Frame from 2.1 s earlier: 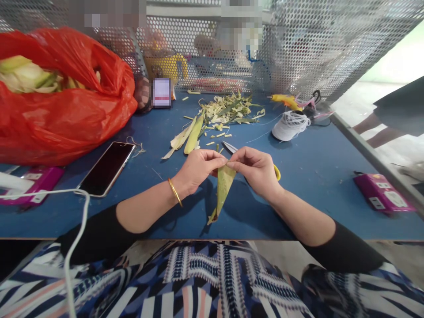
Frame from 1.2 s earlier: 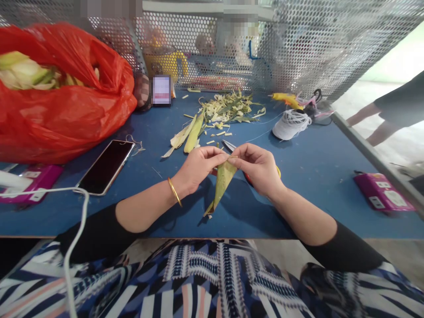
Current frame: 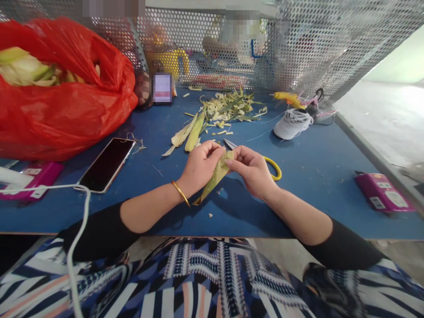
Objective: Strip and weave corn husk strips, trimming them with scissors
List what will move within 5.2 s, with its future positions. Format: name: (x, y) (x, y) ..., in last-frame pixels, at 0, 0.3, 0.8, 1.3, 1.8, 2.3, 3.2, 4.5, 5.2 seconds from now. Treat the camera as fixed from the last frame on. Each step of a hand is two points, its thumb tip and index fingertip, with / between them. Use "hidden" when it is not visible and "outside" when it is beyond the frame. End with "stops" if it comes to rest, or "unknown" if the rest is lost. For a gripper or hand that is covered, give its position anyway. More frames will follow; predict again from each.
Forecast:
wide green corn husk: (217, 175) (216, 174) (215, 174) (214, 171) (214, 177) (216, 176) (214, 168) (254, 178) (274, 123)
narrow corn husk strip: hidden hidden hidden hidden hidden hidden hidden (203, 149) (213, 155)
left hand: (223, 150)/(222, 158) (223, 151)/(222, 158) (222, 150)/(221, 157) (218, 147)/(218, 154) (214, 142)/(214, 148) (215, 144)/(216, 149) (211, 141)/(213, 147) (205, 131)/(200, 146) (224, 138)/(225, 147)
right hand: (223, 161)/(233, 163) (225, 157)/(231, 162) (225, 158)/(230, 161) (221, 159)/(226, 158) (214, 162)/(223, 163) (217, 154)/(222, 163) (216, 160)/(226, 167) (238, 173)/(232, 180) (265, 136)/(265, 146)

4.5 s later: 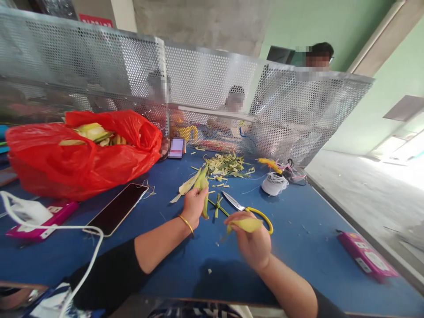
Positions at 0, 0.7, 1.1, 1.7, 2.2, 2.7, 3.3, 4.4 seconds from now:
wide green corn husk: (246, 225) (257, 184) (288, 200) (291, 207) stops
narrow corn husk strip: (205, 199) (215, 204) (219, 204) (218, 195) (219, 204) (219, 204) (222, 208) (208, 194)
left hand: (208, 184)/(203, 195) (224, 192)/(224, 198) (225, 203)/(224, 205) (226, 194)/(218, 195) (225, 198)/(218, 195) (226, 197)/(218, 200) (216, 195)/(218, 196) (208, 185)/(206, 186)
right hand: (235, 220)/(230, 227) (252, 192)/(253, 200) (289, 201)/(290, 207) (214, 198)/(222, 206) (217, 200)/(221, 206) (218, 200)/(220, 207) (214, 204)/(220, 208) (214, 206)/(223, 212)

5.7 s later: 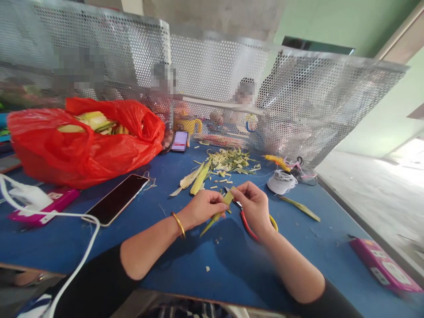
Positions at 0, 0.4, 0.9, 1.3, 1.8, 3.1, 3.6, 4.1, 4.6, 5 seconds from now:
narrow corn husk strip: (219, 213) (218, 212) (215, 209) (219, 200) (225, 199) (220, 179) (221, 175) (226, 177) stops
left hand: (230, 207)/(225, 212) (231, 206)/(225, 211) (230, 201)/(222, 208) (230, 197)/(223, 210) (234, 204)/(225, 210) (231, 191)/(225, 197) (224, 192)/(224, 194) (231, 196)/(225, 200) stops
right hand: (230, 188)/(236, 196) (228, 191)/(231, 194) (225, 191)/(231, 198) (224, 193)/(229, 197) (232, 185)/(239, 194) (225, 200)/(217, 203) (223, 195)/(225, 200) (222, 196)/(230, 191) (222, 193)/(231, 188) (220, 195)/(229, 192)

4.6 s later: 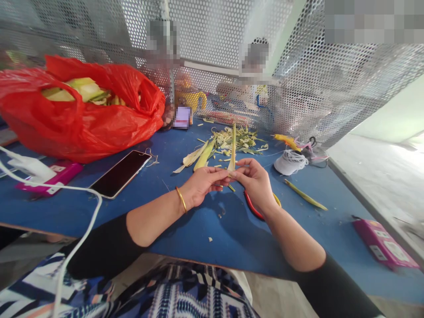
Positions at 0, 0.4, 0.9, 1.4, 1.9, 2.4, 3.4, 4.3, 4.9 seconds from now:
wide green corn husk: (306, 196) (306, 196) (302, 191) (301, 187) (300, 181) stops
narrow corn husk strip: (233, 153) (231, 154) (226, 164) (226, 160) (227, 161) (229, 164) (223, 159) (237, 159) (227, 156)
left hand: (237, 172)/(230, 176) (236, 174)/(230, 177) (229, 175)/(227, 177) (233, 174)/(227, 177) (233, 172)/(225, 178) (235, 176)/(229, 180) (231, 179)/(226, 175) (242, 182)/(231, 176) (231, 176)/(228, 175)
right hand: (228, 171)/(237, 166) (226, 172)/(235, 170) (306, 192)/(304, 193) unknown

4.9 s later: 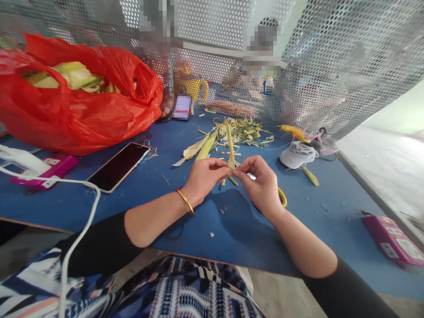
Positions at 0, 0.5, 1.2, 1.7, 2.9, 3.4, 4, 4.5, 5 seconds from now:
right hand: (234, 171)/(241, 172) (237, 169)/(232, 176) (236, 170)/(240, 172) (237, 169)/(234, 175) (237, 170)/(235, 175) (236, 171)/(234, 177) (236, 169)/(242, 169) (237, 170)/(235, 175) (236, 171)/(237, 175)

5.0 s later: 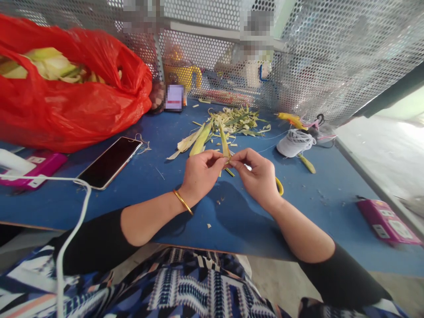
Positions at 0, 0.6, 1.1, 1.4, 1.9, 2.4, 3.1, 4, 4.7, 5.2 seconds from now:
narrow corn husk strip: (224, 144) (222, 146) (224, 148) (232, 148) (224, 148) (228, 147) (225, 148) (226, 150) (233, 150) (235, 157)
left hand: (227, 160)/(228, 164) (231, 156)/(226, 163) (232, 158)/(228, 162) (235, 163)/(233, 166) (232, 159)/(227, 164) (231, 160)/(230, 163) (231, 159)/(226, 165) (232, 159)/(226, 163) (235, 159)/(229, 160) (231, 159)/(227, 163)

